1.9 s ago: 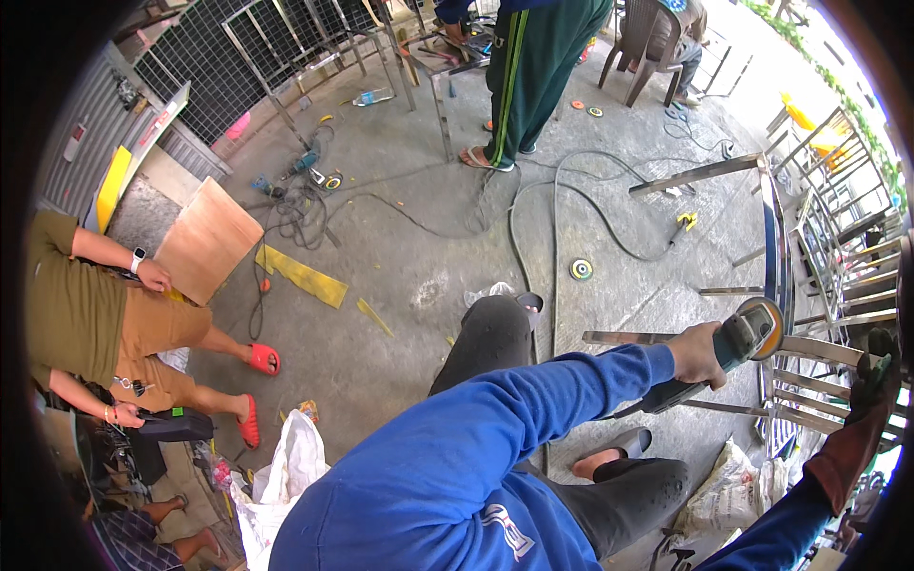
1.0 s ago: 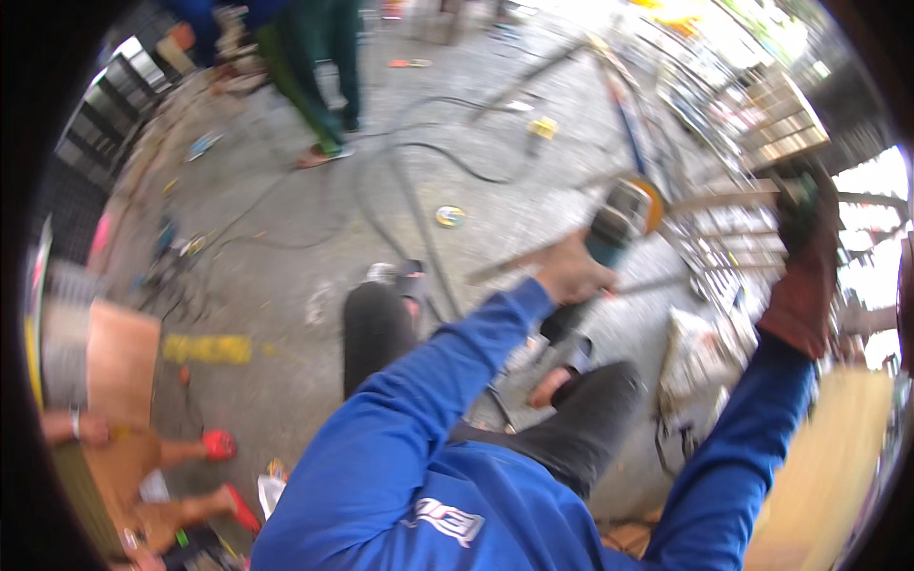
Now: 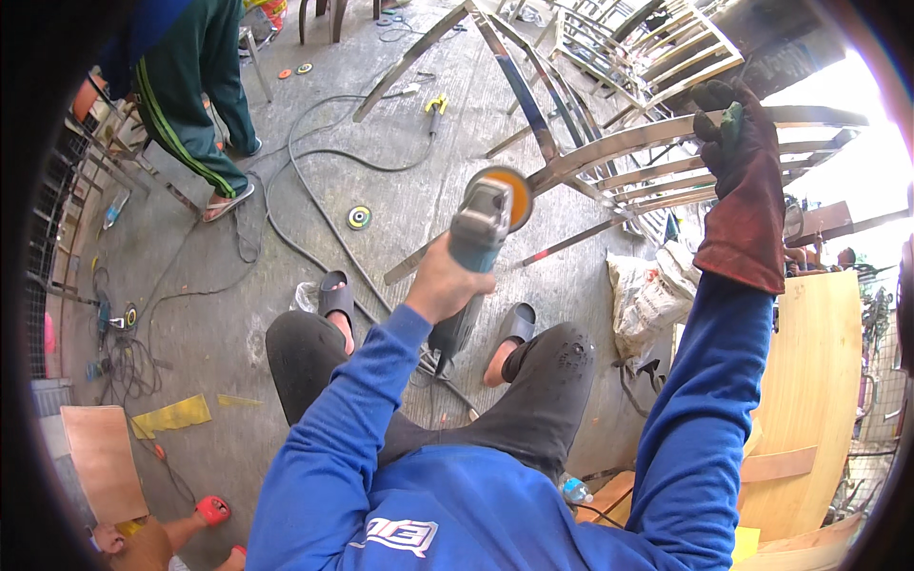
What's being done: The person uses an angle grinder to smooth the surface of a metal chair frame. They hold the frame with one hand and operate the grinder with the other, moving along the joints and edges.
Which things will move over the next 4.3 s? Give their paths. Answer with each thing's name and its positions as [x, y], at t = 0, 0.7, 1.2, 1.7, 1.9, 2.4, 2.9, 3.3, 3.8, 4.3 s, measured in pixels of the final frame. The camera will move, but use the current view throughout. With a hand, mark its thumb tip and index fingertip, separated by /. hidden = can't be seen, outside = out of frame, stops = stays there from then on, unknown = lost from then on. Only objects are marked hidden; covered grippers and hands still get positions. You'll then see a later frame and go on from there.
teal angle grinder with orange disc: [473, 250] [494, 216] [494, 229] [502, 225] [470, 243] [480, 237] [475, 260] [418, 298] [395, 308] [399, 306]
steel chair frame: [597, 164] [596, 163] [593, 166] [596, 168] [596, 167] [592, 172] [593, 179] [600, 180] stops
green polishing compound bar: [731, 126] [729, 126] [729, 126] [727, 122] [730, 124] [730, 124] [735, 118] [750, 122] [754, 125] hidden
left hand: [492, 281]/[480, 253] [515, 243]/[505, 214] [516, 254]/[502, 226] [522, 249]/[508, 224] [495, 249]/[485, 237] [503, 260]/[490, 243] [502, 284]/[486, 260] [437, 291]/[427, 289] [404, 297]/[401, 299] [409, 298]/[408, 299]

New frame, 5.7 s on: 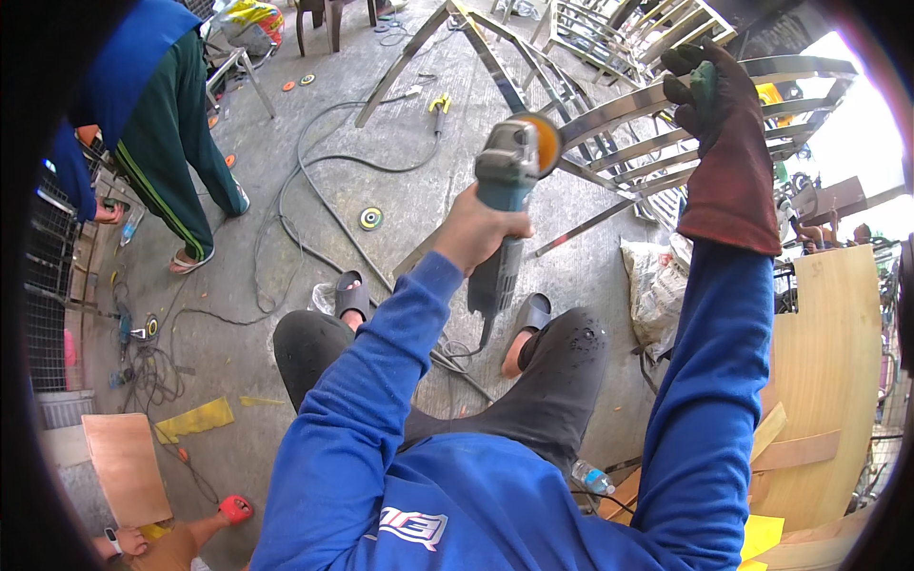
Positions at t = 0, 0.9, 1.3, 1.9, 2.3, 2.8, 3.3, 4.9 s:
teal angle grinder with orange disc: [503, 204] [502, 192] [415, 292] [509, 192] [425, 282] [403, 321] [403, 311] [404, 297]
steel chair frame: [600, 150] [605, 144] [594, 152] [598, 160] [598, 159] [584, 163] [588, 166] [574, 156]
green polishing compound bar: [703, 86] [676, 85] [683, 84] [676, 85] [694, 84] [719, 84] [705, 80] [698, 85]
left hand: [529, 229]/[518, 203] [526, 216]/[517, 195] [424, 281]/[425, 283] [533, 218]/[522, 193] [442, 281]/[436, 274] [407, 305]/[408, 307] [411, 300]/[411, 301] [413, 290]/[415, 292]
right hand: [701, 40]/[682, 47] [685, 31]/[661, 40] [719, 51]/[693, 49] [674, 32]/[663, 36] [694, 43]/[684, 35] [703, 43]/[699, 31] [691, 71]/[689, 44] [709, 45]/[692, 35]

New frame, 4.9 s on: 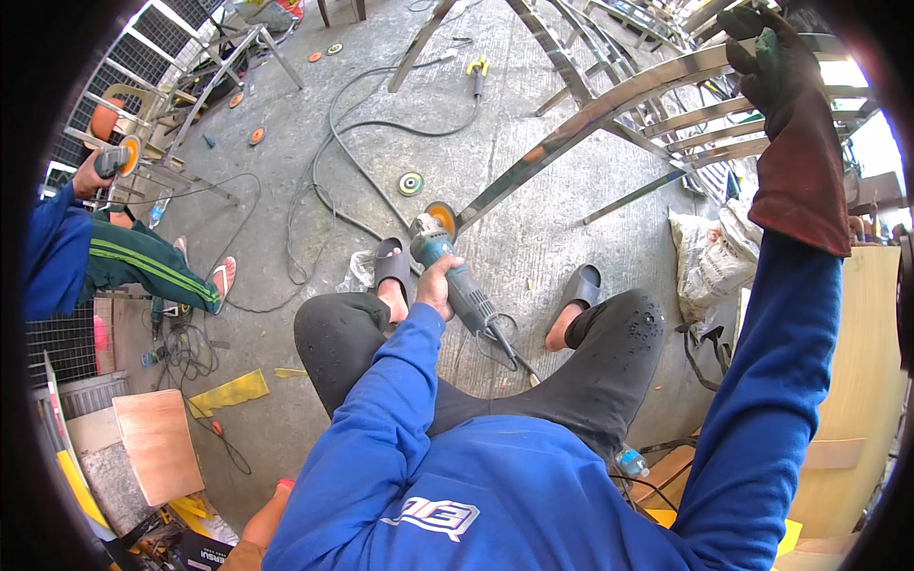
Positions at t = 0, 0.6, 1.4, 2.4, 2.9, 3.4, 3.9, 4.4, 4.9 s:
teal angle grinder with orange disc: [447, 267] [502, 209] [487, 235] [521, 179] [515, 186] [500, 207] [489, 197] [411, 230] [409, 230]
steel chair frame: [636, 121] [629, 119] [633, 115] [631, 107] [607, 110] [606, 112] [601, 111] [604, 120] [637, 114]
green polishing compound bar: [767, 57] [739, 47] [736, 50] [721, 57] [736, 40] [722, 36] [713, 37] [705, 28] [786, 50]
left hand: [457, 259]/[459, 261] [524, 229]/[519, 197] [505, 247]/[499, 225] [547, 203]/[536, 177] [542, 213]/[527, 176] [520, 231]/[488, 197] [521, 224]/[491, 187] [436, 237]/[420, 215] [418, 237]/[414, 218]
right hand: [776, 17]/[756, 4] [753, 1]/[735, 6] outside [752, 8]/outside unknown

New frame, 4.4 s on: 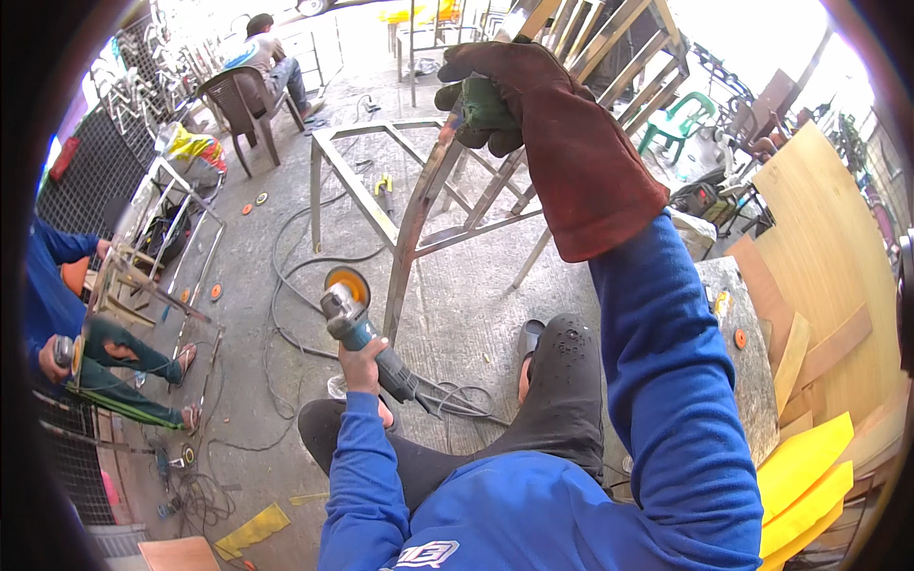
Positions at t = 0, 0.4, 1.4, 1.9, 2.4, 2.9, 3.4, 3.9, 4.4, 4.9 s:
teal angle grinder with orange disc: [363, 340] [361, 340] [325, 372] [353, 354] [379, 342] [514, 334] [545, 314] [552, 281] [553, 272] [559, 256]
steel chair frame: [471, 200] [499, 181] [458, 212] [497, 190] [560, 217] [584, 239] stops
green polishing compound bar: [484, 103] [559, 66] [330, 256] [492, 194] [636, 241] [679, 298] [605, 378] [557, 339] [545, 322] [540, 300]
left hand: [383, 340]/[366, 327] [369, 343]/[362, 330] [328, 367]/[332, 359] [354, 353]/[356, 342] [392, 345]/[383, 330] [523, 350]/[506, 324] [555, 333]/[536, 310] [562, 296]/[546, 286] [554, 289]/[537, 270] [556, 276]/[542, 255]
right hand: [456, 46]/[445, 65] [520, 23]/[496, 32] [328, 179]/[340, 172] [457, 218]/[461, 218] [622, 209]/[617, 213] [669, 257]/[668, 260] [608, 335]/[582, 348] [560, 300]/[535, 317] [550, 288]/[525, 300] [553, 272]/[528, 278]

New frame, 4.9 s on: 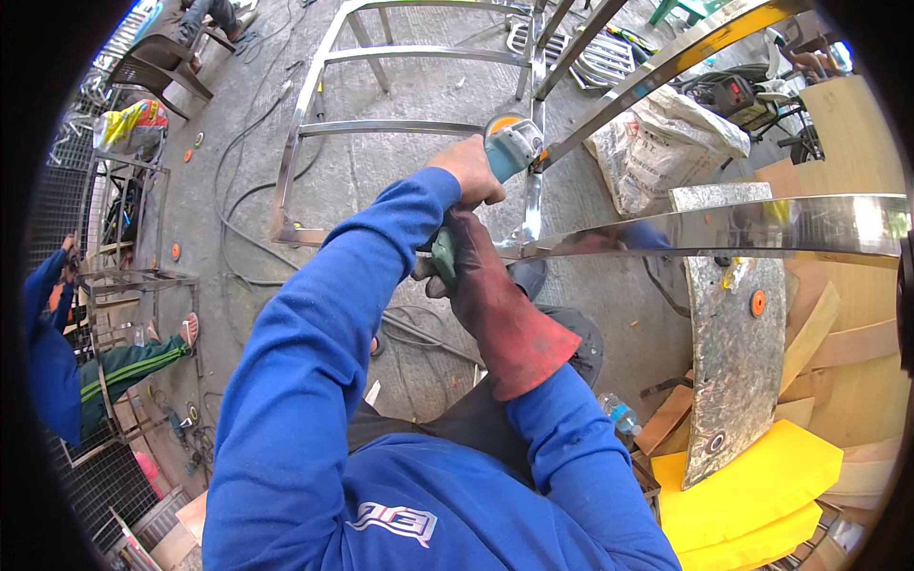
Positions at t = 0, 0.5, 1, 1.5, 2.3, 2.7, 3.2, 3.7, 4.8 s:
teal angle grinder with orange disc: [488, 171] [480, 151] [487, 142] [485, 164] [478, 198] [480, 201] [499, 207] [504, 204] [544, 193]
green polishing compound bar: [444, 254] [441, 245] [458, 235] [441, 250] [453, 294] [463, 299] [476, 314] [482, 311] [595, 415]
left hand: [491, 198]/[475, 162] [488, 182]/[460, 159] [501, 169]/[474, 154] [493, 188]/[475, 167] [495, 223]/[476, 198] [498, 221]/[481, 202] [516, 225]/[513, 204] [522, 223]/[515, 207] [554, 208]/[558, 199]
right hand: [461, 210]/[430, 216] [459, 193]/[427, 203] [478, 179]/[445, 185] [452, 195]/[425, 209] [452, 244]/[433, 262] [455, 250]/[444, 268] [462, 264]/[466, 257] [475, 261]/[468, 273] [599, 362]/[563, 377]

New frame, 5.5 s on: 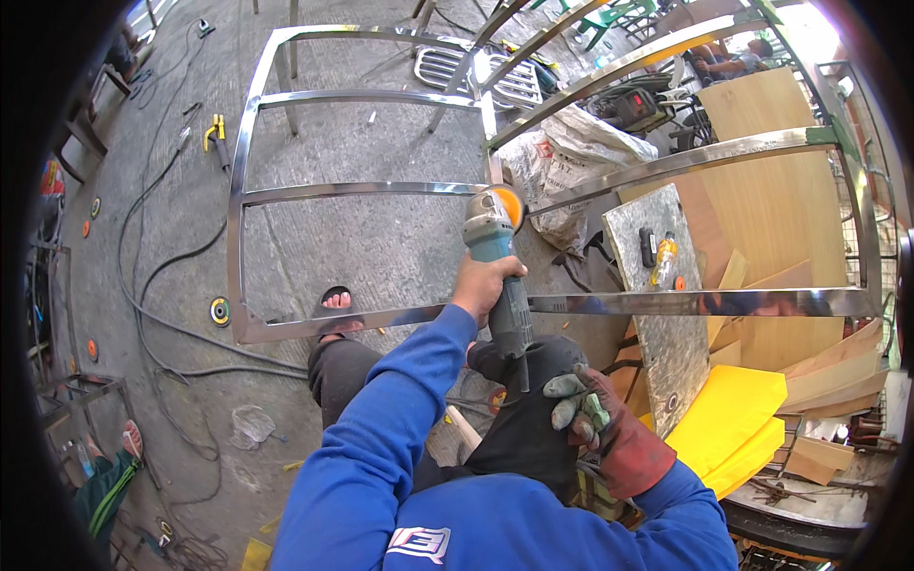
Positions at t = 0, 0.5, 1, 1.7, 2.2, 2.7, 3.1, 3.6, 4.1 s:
teal angle grinder with orange disc: [494, 261] [526, 253] [593, 207] [712, 177] [742, 167] [759, 184] [746, 181] [756, 157] [751, 177]
green polishing compound bar: [596, 411] [592, 410] [584, 406] stops
left hand: [522, 266]/[512, 260] [551, 271]/[541, 255] [615, 224]/[605, 215] [732, 197]/[720, 195] [775, 191]/[754, 181] [791, 214]/[769, 194] [779, 204]/[755, 188] [797, 181]/[770, 168] [787, 205]/[758, 188]

